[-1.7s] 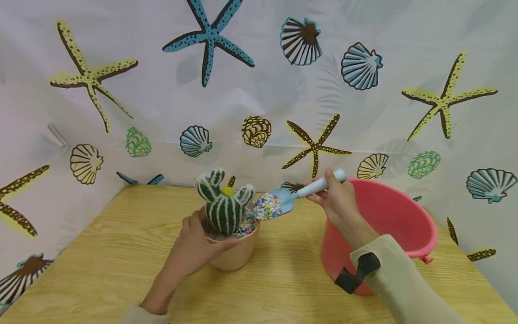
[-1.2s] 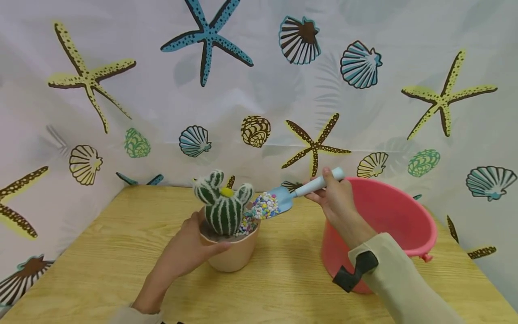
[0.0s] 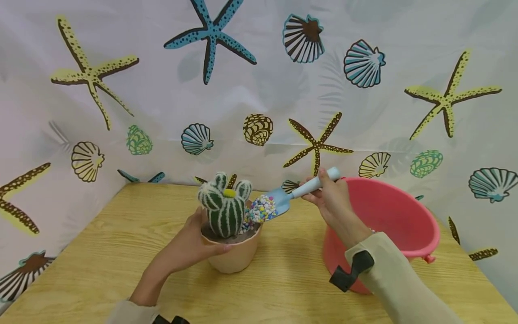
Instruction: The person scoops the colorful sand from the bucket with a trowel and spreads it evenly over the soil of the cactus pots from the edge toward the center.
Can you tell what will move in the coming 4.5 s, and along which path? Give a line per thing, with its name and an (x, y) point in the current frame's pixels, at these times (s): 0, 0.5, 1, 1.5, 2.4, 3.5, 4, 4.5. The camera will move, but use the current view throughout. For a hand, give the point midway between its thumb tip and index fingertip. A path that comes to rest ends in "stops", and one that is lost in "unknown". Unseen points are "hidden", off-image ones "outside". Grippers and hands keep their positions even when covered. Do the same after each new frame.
light blue trowel: (291, 195) (288, 195) (287, 196) (288, 190) (277, 194) (277, 191) (271, 190) (281, 189)
right hand: (300, 170) (298, 169) (295, 167) (291, 158) (274, 161) (273, 159) (273, 161) (281, 157)

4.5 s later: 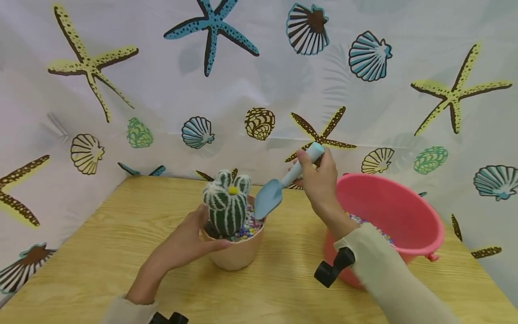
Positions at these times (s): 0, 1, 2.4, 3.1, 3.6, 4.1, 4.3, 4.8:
light blue trowel: (282, 184) (320, 177) (393, 171) (403, 184) (401, 194) (392, 202) (392, 203) (389, 206)
left hand: (208, 213) (204, 227) (256, 230) (282, 221) (294, 217) (298, 217) (300, 216) (303, 213)
right hand: (283, 153) (324, 145) (403, 141) (409, 154) (400, 162) (384, 167) (381, 170) (375, 172)

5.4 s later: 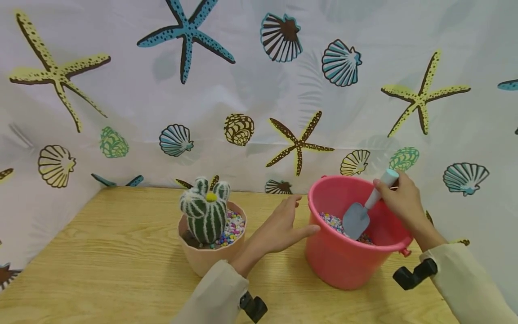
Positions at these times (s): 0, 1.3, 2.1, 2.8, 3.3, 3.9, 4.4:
light blue trowel: (367, 207) (356, 200) (355, 206) (359, 205) (352, 207) (361, 203) (365, 200)
left hand: (294, 205) (309, 202) (308, 202) unknown
right hand: (355, 178) (347, 172) (350, 174) (348, 177) (350, 175) (364, 177) (368, 175)

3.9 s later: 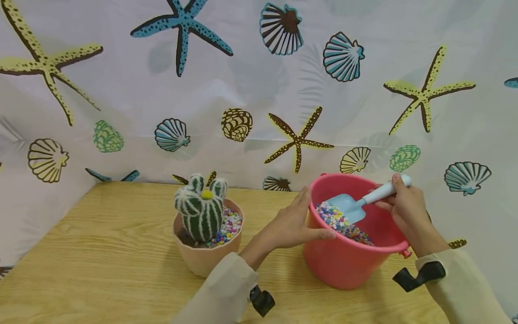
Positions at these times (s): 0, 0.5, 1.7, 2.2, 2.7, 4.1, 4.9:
light blue trowel: (361, 202) (365, 199) (364, 195) (366, 191) (359, 191) (318, 196) (298, 198)
right hand: (364, 175) (369, 173) (372, 171) (376, 170) (371, 169) (334, 172) (313, 173)

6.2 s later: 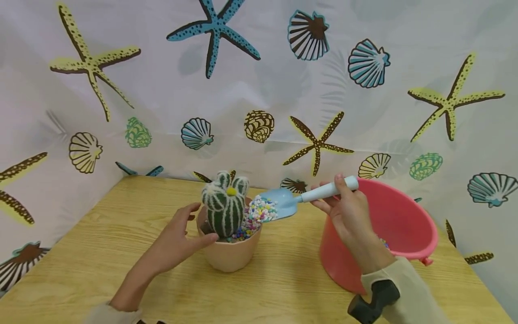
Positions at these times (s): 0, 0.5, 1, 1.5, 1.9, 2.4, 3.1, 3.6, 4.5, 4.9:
light blue trowel: (298, 199) (295, 198) (296, 199) (293, 198) (293, 198) (290, 200) (291, 202) (282, 200) (286, 201) (289, 195)
left hand: (201, 211) (208, 216) (204, 218) (209, 225) (213, 217) (214, 213) (210, 219) (211, 217) (210, 223) (211, 217)
right hand: (314, 175) (312, 175) (311, 175) (307, 173) (305, 173) (299, 173) (296, 170) (287, 170) (289, 171) (294, 166)

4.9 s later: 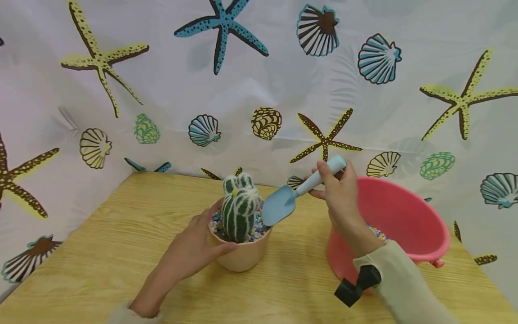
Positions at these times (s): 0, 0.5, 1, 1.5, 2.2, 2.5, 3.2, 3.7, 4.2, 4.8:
light blue trowel: (296, 193) (316, 188) (336, 186) (360, 185) (385, 182) (400, 188) (400, 199) (390, 203) (388, 208) (380, 203)
left hand: (219, 213) (212, 218) (224, 214) (246, 229) (274, 229) (279, 227) (305, 215) (321, 208) (332, 205) (333, 205)
right hand: (301, 163) (323, 158) (344, 157) (370, 155) (399, 154) (409, 159) (395, 170) (372, 173) (363, 179) (366, 175)

